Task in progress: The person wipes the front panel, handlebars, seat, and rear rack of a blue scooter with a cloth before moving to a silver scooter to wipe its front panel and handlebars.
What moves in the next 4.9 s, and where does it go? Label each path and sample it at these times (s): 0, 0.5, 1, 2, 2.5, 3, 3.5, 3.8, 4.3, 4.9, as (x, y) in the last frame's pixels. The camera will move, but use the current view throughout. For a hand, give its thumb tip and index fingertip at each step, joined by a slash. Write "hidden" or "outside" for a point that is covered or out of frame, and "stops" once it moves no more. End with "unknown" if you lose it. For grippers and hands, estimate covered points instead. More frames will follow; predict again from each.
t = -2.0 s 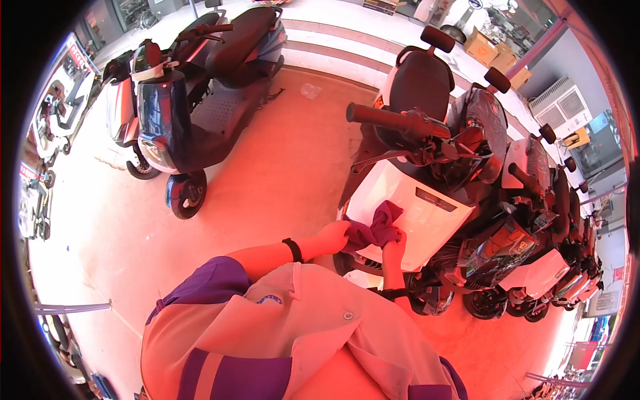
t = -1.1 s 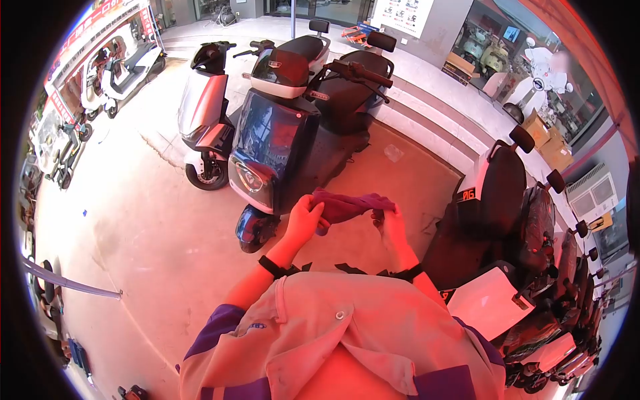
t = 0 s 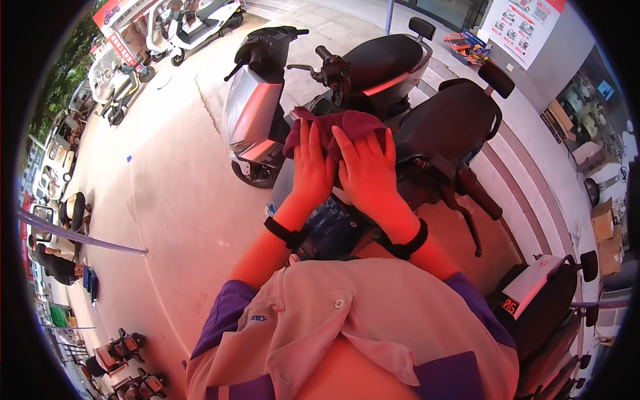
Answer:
purple cleaning cloth: (335, 130) (329, 120) (333, 134) (343, 132) (348, 133) (358, 156) (354, 178) (358, 182) (373, 220) (359, 218)
left hand: (330, 155)/(312, 125) (331, 152)/(317, 119) (337, 169)/(328, 135) (336, 172)/(322, 136) (347, 174)/(338, 132) (347, 194)/(345, 157) (337, 208)/(337, 178) (351, 211)/(361, 194) (345, 240)/(363, 226) (355, 245)/(367, 227)
right hand: (345, 161)/(337, 128) (335, 154)/(330, 119) (341, 167)/(338, 132) (339, 169)/(331, 137) (350, 169)/(352, 136) (350, 188)/(362, 163) (339, 206)/(347, 188) (354, 218)/(365, 198) (364, 243)/(372, 229) (368, 243)/(373, 228)

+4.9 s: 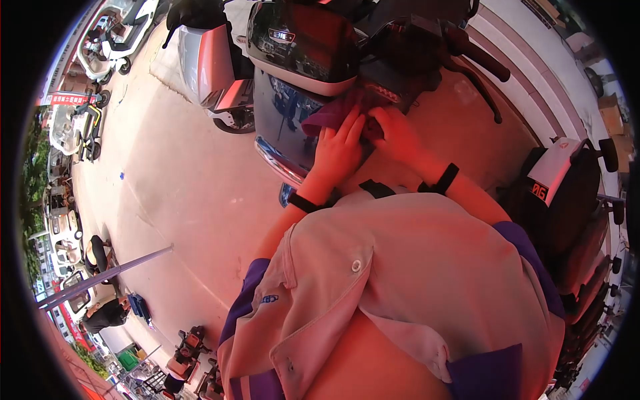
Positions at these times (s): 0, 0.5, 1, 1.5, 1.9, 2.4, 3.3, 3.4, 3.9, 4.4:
purple cleaning cloth: (347, 110) (347, 107) (296, 109) (283, 106) (264, 76) (260, 117) (302, 140) (312, 132) (472, 138) (477, 37)
left hand: (353, 142)/(359, 116) (357, 130)/(361, 105) (287, 127)/(280, 98) (281, 121)/(277, 93) (259, 64)/(257, 47) (264, 128)/(251, 108) (317, 146)/(289, 127) (332, 140)/(303, 118) (456, 155)/(463, 142) (444, 27)/(441, 8)
right hand: (367, 135)/(367, 117) (377, 120)/(373, 108) (310, 141)/(296, 121) (306, 133)/(286, 114) (280, 107)/(262, 81) (276, 139)/(264, 126) (330, 160)/(317, 155) (347, 155)/(334, 149) (492, 145)/(493, 136) (520, 57)/(514, 39)

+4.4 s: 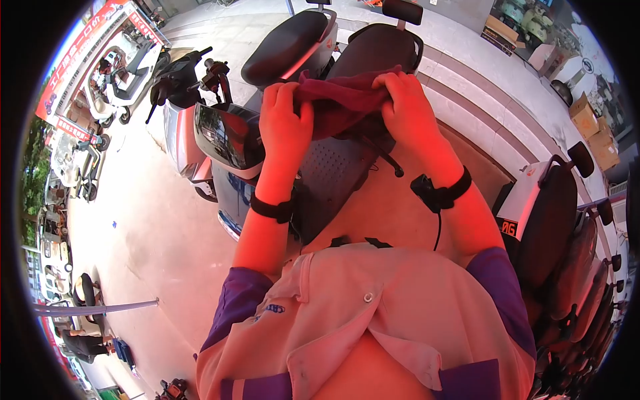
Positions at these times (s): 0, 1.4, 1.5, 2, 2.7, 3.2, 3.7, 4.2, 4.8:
purple cleaning cloth: (342, 102) (416, 105) (405, 108) (339, 128) (370, 149) (410, 132) (435, 123) (396, 112) (408, 118)
left hand: (310, 104)/(303, 88) (423, 120)/(419, 107) (399, 117)/(393, 106) (311, 147)/(309, 146) (368, 151)/(370, 148) (392, 149)/(383, 133) (439, 149)/(431, 142) (408, 136)/(402, 134) (408, 135)/(406, 133)
right hand: (397, 102)/(382, 86) (415, 116)/(406, 103) (413, 99)/(406, 85) (361, 130)/(354, 110) (384, 158)/(377, 140) (427, 126)/(425, 111) (436, 119)/(431, 106) (404, 122)/(398, 115) (416, 124)/(412, 116)

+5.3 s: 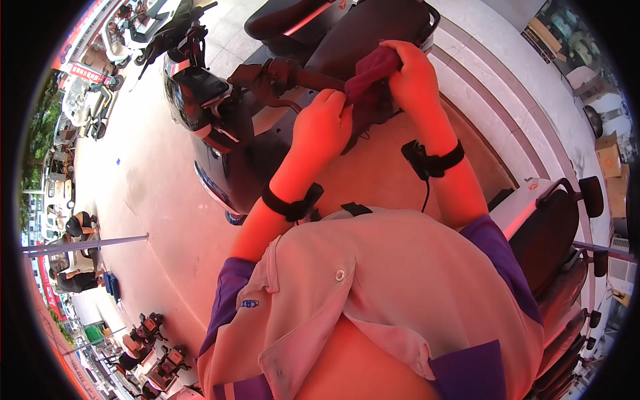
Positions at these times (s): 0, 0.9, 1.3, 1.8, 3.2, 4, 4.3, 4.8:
purple cleaning cloth: (371, 80) (328, 103) (368, 150) (221, 166) (184, 124) (190, 140) (200, 158) (198, 155)
left hand: (349, 106)/(344, 102) (328, 120)/(325, 118) (350, 175)/(349, 171) (202, 168)/(201, 164) (188, 109)/(184, 98) (198, 133)/(202, 130) (210, 155)/(214, 153) (208, 152)/(212, 148)
right hand: (391, 70)/(384, 48) (345, 104)/(333, 84) (380, 129)/(381, 115) (237, 161)/(235, 141) (185, 149)/(183, 139) (184, 154)/(183, 153) (188, 168)/(187, 167) (187, 161)/(186, 161)

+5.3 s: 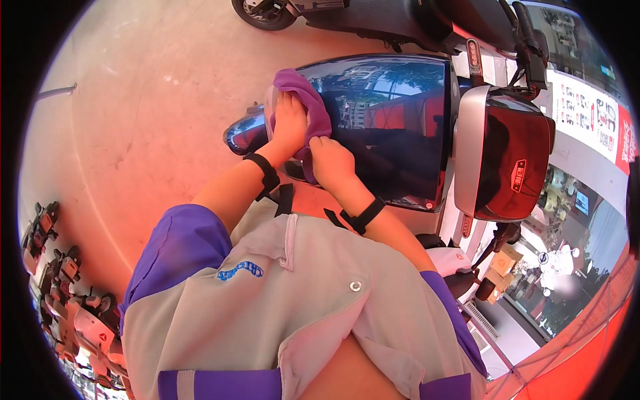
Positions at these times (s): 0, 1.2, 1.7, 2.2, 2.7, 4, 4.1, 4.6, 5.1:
purple cleaning cloth: (308, 112) (321, 140) (310, 91) (409, 187) (343, 187) (411, 221) (395, 245) (493, 305) (510, 253)
left hand: (307, 109)/(301, 94) (337, 161)/(330, 139) (311, 112)/(309, 102) (398, 210)/(420, 211) (330, 191)/(346, 199) (405, 230)/(412, 227) (403, 240)/(411, 234) (487, 306)/(493, 307) (491, 270)/(493, 269)
right hand: (316, 153)/(314, 149) (338, 197)/(338, 178) (314, 124)/(319, 103) (393, 224)/(410, 219) (325, 184)/(325, 181) (402, 227)/(403, 215) (411, 246)/(413, 235) (486, 302)/(495, 304) (498, 257)/(507, 254)

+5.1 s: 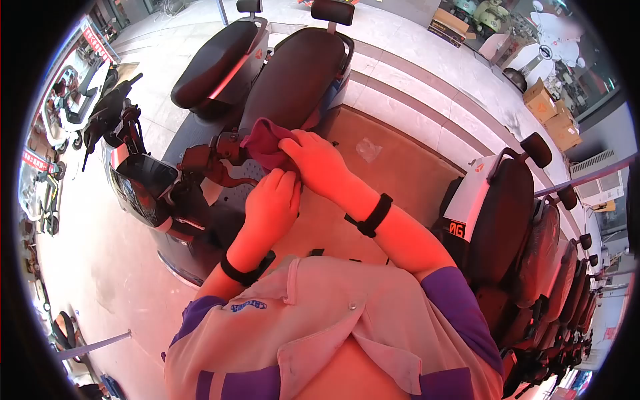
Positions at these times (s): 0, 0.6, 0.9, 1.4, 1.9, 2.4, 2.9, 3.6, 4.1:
purple cleaning cloth: (268, 145) (295, 136) (293, 138) (330, 62) (294, 60) (299, 40) (281, 56) (283, 46) (237, 132)
left hand: (296, 186)/(293, 182) (327, 146)/(322, 141) (329, 134)/(322, 130) (326, 67)/(325, 68) (296, 81)/(294, 72) (308, 53)/(301, 45) (289, 70)/(284, 64) (289, 57)/(284, 52) (250, 127)/(240, 132)
right hand: (296, 160)/(286, 146) (310, 149)/(301, 143) (311, 140)/(298, 134) (331, 58)/(330, 53) (304, 63)/(298, 57) (311, 42)/(304, 38) (292, 54)/(285, 54) (293, 48)/(285, 43) (236, 130)/(237, 134)

